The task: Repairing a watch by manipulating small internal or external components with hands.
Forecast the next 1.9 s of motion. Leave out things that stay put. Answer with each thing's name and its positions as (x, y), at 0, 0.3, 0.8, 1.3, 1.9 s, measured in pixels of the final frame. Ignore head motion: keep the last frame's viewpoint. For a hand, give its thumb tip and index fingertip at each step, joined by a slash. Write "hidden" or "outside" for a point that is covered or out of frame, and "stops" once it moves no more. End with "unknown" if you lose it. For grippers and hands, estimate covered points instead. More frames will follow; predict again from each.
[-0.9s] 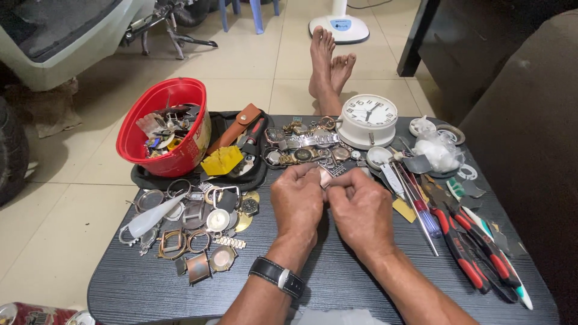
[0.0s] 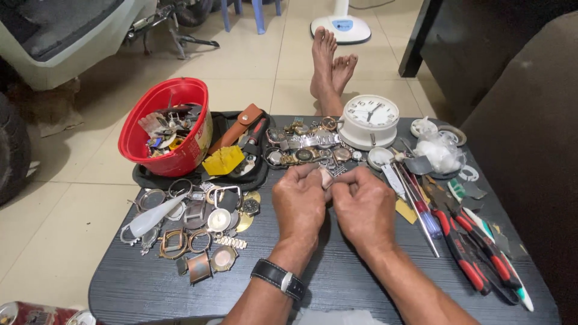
left hand: (315, 174)/(317, 166) (313, 173)/(316, 167) (311, 173)/(321, 164) (316, 177)/(324, 168) (328, 182)/(325, 170)
right hand: (341, 188)/(333, 184) (337, 191)/(328, 187) (332, 193)/(322, 187) (334, 188)/(326, 183) (340, 187)/(334, 183)

